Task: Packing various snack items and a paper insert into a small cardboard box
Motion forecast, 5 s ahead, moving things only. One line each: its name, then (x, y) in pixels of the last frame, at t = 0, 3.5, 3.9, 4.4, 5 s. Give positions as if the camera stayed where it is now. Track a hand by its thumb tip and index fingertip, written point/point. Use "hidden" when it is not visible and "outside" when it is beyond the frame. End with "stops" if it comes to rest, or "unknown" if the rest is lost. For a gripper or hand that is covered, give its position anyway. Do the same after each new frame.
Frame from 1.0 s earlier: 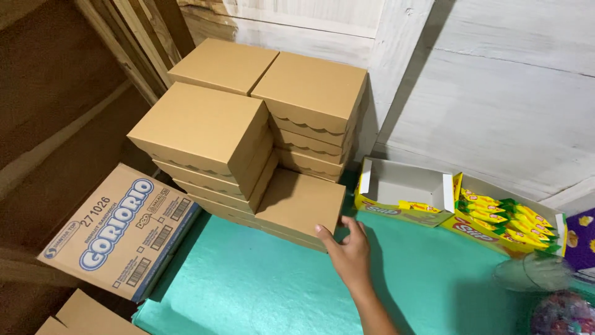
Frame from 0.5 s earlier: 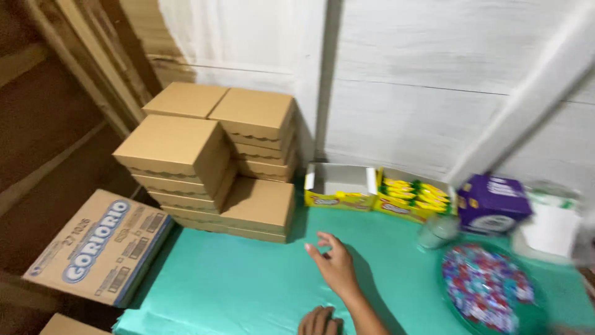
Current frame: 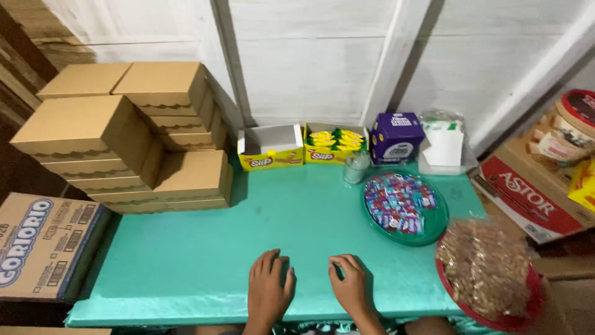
small brown cardboard box: hidden (508, 239) (322, 260) (314, 273) (315, 275)
left hand: (291, 270)/(287, 260) (285, 276)/(284, 264) (272, 278)/(277, 269) (277, 280)/(280, 274) (275, 271)/(283, 249)
right hand: (331, 265)/(329, 261) (563, 281)/(557, 274) (356, 275)/(356, 273) (341, 285)/(348, 296) (348, 272)/(339, 239)

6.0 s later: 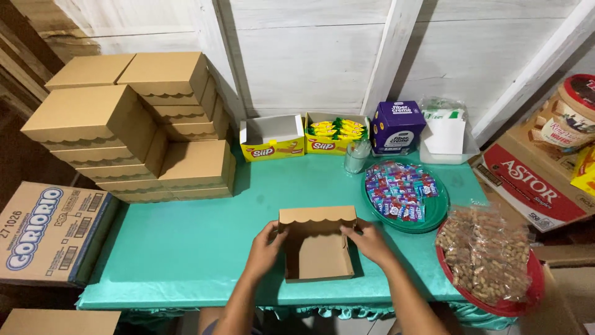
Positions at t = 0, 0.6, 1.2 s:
small brown cardboard box: (317, 244) (316, 228) (315, 235)
right hand: (344, 226)/(341, 229) (336, 216)/(335, 220) (338, 223)/(340, 229)

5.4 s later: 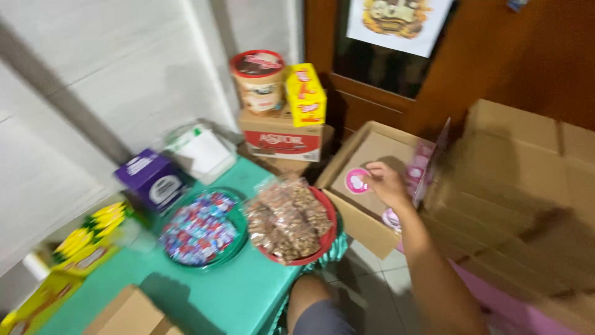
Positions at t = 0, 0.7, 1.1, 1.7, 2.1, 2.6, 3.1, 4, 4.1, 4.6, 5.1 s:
pink-lidded cup: (358, 181) (185, 300) outside outside outside stops
thin clear wrapped straw: hidden hidden hidden hidden hidden hidden hidden (112, 255) (121, 279) outside outside
left hand: (140, 332)/(133, 321) outside outside outside outside outside outside outside outside outside outside
right hand: (363, 177)/(367, 166) (180, 297)/(181, 285) outside outside outside (118, 284)/(120, 275) (116, 248)/(116, 244) (97, 264)/(98, 261) (109, 289)/(106, 282) outside outside

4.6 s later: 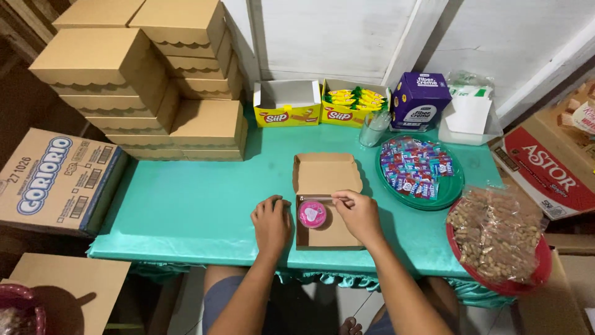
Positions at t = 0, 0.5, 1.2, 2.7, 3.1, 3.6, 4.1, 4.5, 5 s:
small clear bag of peanuts: hidden hidden hidden (533, 229) (541, 227) (431, 202) (338, 210) (335, 214) (332, 209)
right hand: (337, 203)/(332, 195) (325, 202)/(323, 200) (346, 201)/(344, 196) (526, 235)/(534, 239) (535, 232)/(547, 232) (427, 206)/(428, 200) (341, 220)/(342, 206) (341, 226)/(341, 212) (343, 229)/(347, 210)

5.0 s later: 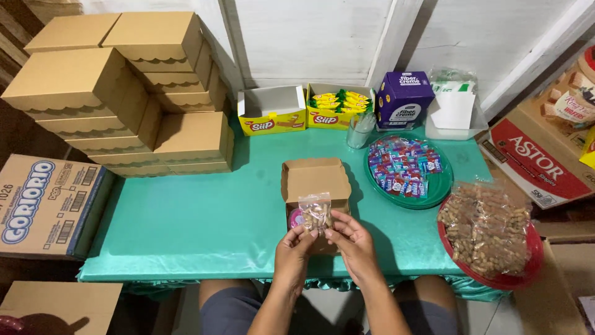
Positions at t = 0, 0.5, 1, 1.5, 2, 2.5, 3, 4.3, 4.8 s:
small clear bag of peanuts: (315, 213) (321, 220) (321, 222) (335, 214) (324, 215) (323, 214) (324, 213) (335, 209) (335, 209)
left hand: (316, 232)/(313, 225) (320, 231)/(321, 232) (322, 231)/(322, 226) (275, 226)/(277, 218) (281, 228)/(283, 220) stops
right hand: (327, 233)/(330, 213) (327, 229)/(324, 224) (328, 227)/(329, 216) (342, 212)/(335, 205) (334, 213)/(324, 205) (329, 217)/(323, 212) (337, 223)/(326, 219) (437, 165)/(437, 154) (440, 161)/(443, 159)

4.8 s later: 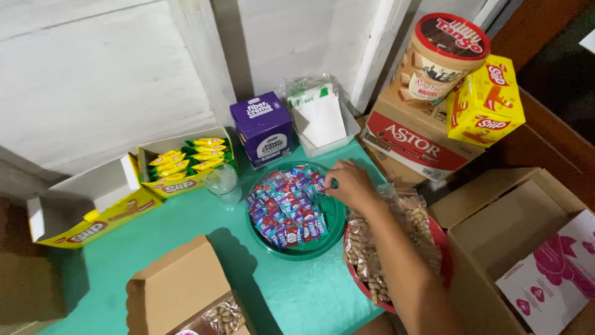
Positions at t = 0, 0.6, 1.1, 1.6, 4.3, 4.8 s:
blue and purple candy packets: (319, 186) (265, 256) outside outside hidden hidden
yellow Siip snack packet: (100, 212) hidden hidden hidden (137, 198) (131, 187)
right hand: (329, 192)/(331, 190) (271, 253)/(269, 233) outside/(211, 328) outside (130, 200)/(127, 192) (107, 185)/(97, 178)

